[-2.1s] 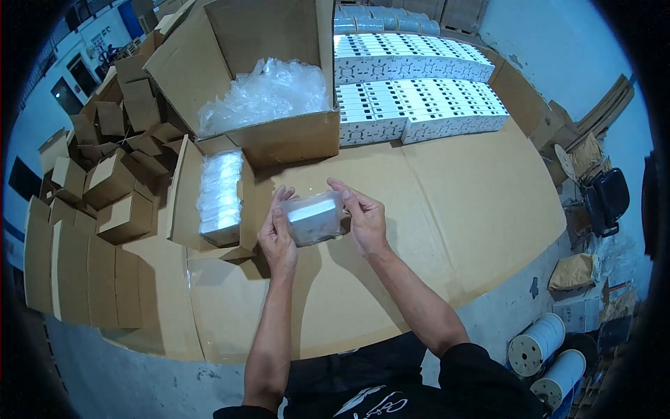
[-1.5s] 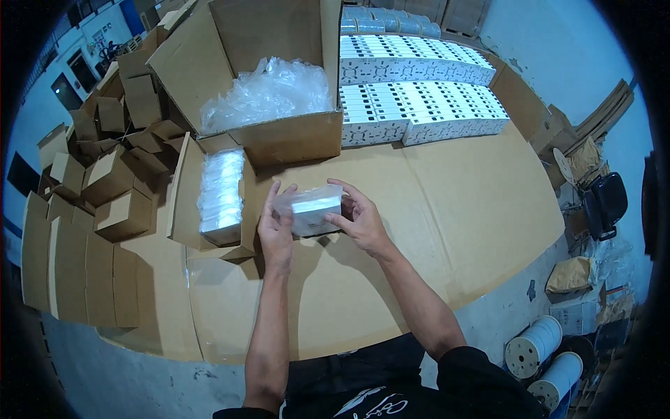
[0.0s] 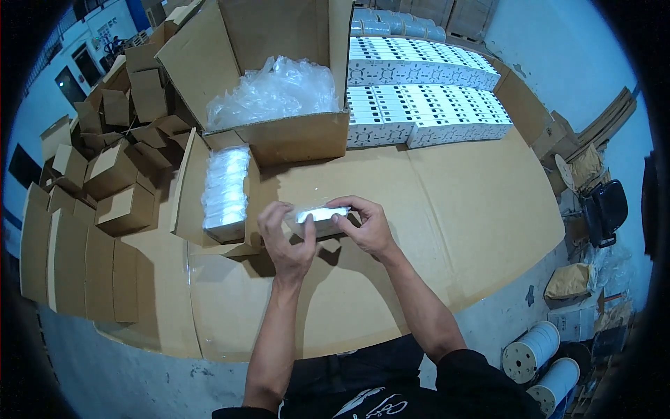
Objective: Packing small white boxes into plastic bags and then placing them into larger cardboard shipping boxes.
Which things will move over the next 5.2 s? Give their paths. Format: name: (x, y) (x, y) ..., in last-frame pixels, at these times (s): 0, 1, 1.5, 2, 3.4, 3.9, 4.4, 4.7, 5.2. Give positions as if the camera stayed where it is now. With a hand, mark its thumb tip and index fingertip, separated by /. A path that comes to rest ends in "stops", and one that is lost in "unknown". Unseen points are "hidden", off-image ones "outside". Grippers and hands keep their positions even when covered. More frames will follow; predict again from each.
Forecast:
white box in clear plastic bag: (320, 221) (325, 217) (239, 201) (222, 229) (223, 238) stops
small white box with red logo: hidden hidden hidden hidden hidden hidden (434, 137) (433, 141) (357, 182)
left hand: (306, 215)/(289, 204) (316, 250)/(298, 221) (329, 281)/(310, 255) (332, 282)/(314, 253) (321, 283)/(307, 258) (313, 277)/(308, 253) (308, 267)/(305, 246) (309, 262)/(306, 242) (318, 198)/(313, 187)
right hand: (335, 217)/(330, 206) (343, 218)/(339, 205) (276, 206)/(274, 187) (250, 227)/(243, 215) (247, 232)/(237, 220) (394, 152)/(391, 127) (427, 143)/(424, 125) (427, 150)/(424, 135) (364, 200)/(359, 182)

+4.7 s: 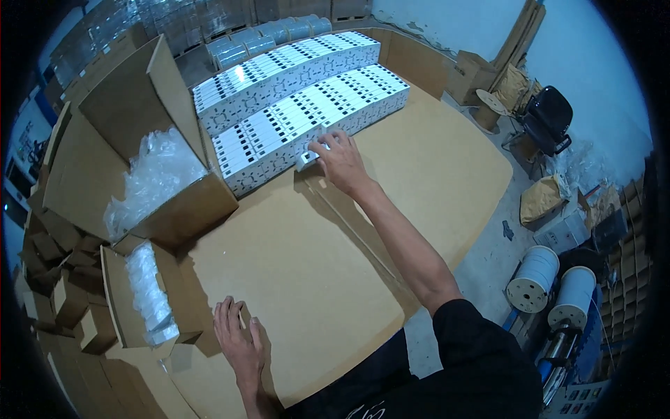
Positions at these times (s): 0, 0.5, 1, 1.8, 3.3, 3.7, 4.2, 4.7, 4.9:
small white box with red logo: (312, 155) (239, 245) (225, 254) (222, 264) stops
clear plastic bag: hidden hidden hidden hidden (117, 138) (115, 117) (236, 289) (278, 315) (274, 320)
left hand: (251, 322)/(238, 305) (229, 261)/(222, 251) (223, 257)/(210, 241) (218, 271)/(202, 258) (120, 137)/(118, 140) (108, 126)/(107, 116) (224, 293)/(212, 277) (262, 310)/(254, 303) (245, 309)/(248, 306)
right hand: (320, 160)/(309, 147) (268, 247)/(253, 235) (253, 250)/(252, 229) (265, 258)/(249, 230) (274, 256)/(266, 234) (275, 253)/(267, 234) (290, 258)/(283, 260) (274, 301)/(275, 298) (276, 300)/(278, 298)

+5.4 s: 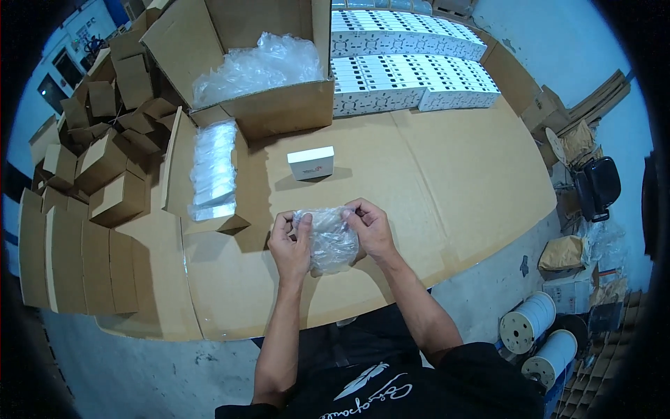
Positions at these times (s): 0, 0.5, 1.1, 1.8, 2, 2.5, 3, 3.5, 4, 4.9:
clear plastic bag: (329, 239) (324, 230) (319, 230) (323, 228) (323, 228) (324, 223) (333, 208) (327, 216) (322, 217) (322, 206)
left hand: (299, 213)/(302, 219) (290, 215)/(292, 216) (294, 208)/(297, 211) (293, 208)/(292, 209) (289, 205)/(291, 208) (297, 197)/(289, 190) (294, 196)/(286, 191) (318, 205)/(315, 199) (297, 193)/(303, 192) (322, 213)/(306, 188)
right hand: (342, 214)/(340, 213) (344, 207)/(343, 204) (336, 208)/(337, 214) (338, 204)/(335, 202) (336, 206)/(332, 207) (345, 201)/(341, 198) (348, 212)/(344, 203) (339, 207)/(334, 205) (339, 188)/(334, 185) (338, 196)/(338, 193)

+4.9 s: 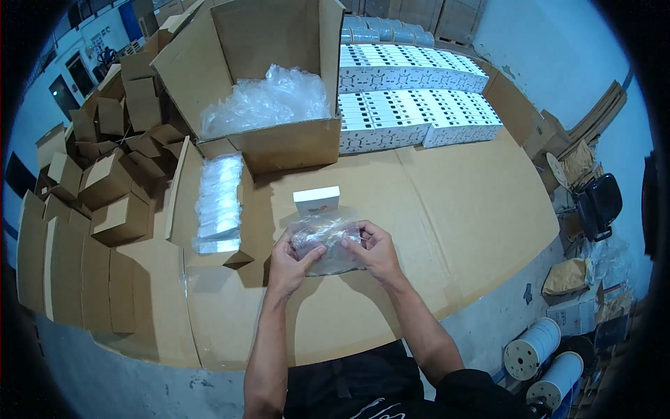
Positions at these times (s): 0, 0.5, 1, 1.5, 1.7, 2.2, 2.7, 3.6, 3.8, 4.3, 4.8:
small white box with red logo: (317, 201) (317, 201) (317, 201) (317, 201) (317, 201) (317, 201) (317, 201) (317, 201) (317, 201) (317, 201) (331, 183)
clear plastic bag: (328, 244) (330, 245) (324, 249) (324, 252) (324, 252) (322, 255) (326, 256) (317, 250) (316, 248) (315, 241) (315, 237)
left hand: (328, 251)/(312, 226) (333, 252)/(321, 231) (329, 250)/(315, 230) (320, 247)/(313, 235) (317, 243)/(313, 238) (312, 239)/(314, 247) (322, 247)/(319, 242) (334, 272)/(314, 242) (330, 269)/(311, 243) (327, 264)/(308, 244) (322, 262)/(302, 237)
right hand: (344, 236)/(344, 232) (361, 221)/(365, 210) (334, 224)/(332, 218) (332, 232)/(331, 224) (333, 235)/(330, 226) (332, 237)/(330, 229) (328, 244)/(328, 234) (310, 241)/(309, 227) (309, 219)/(308, 214) (340, 206)/(337, 183) (351, 190)/(357, 178)

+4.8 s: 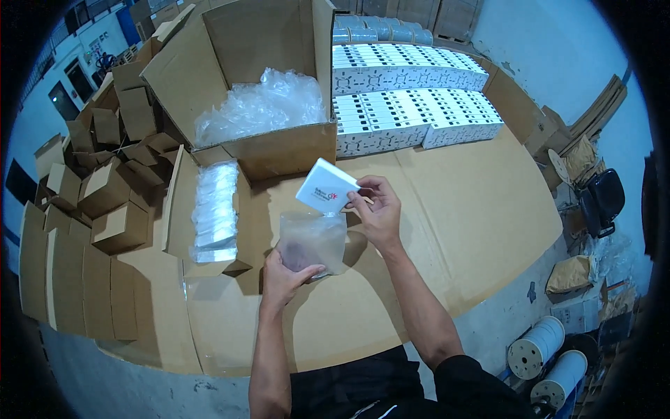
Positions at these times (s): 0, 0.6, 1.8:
small white box with red logo: (328, 188) (324, 195) (321, 249)
left hand: (321, 268)/(301, 243) (323, 267)/(304, 242) (309, 240)/(308, 234)
right hand: (349, 194)/(355, 183) (353, 199)/(359, 192) (333, 214)/(333, 208)

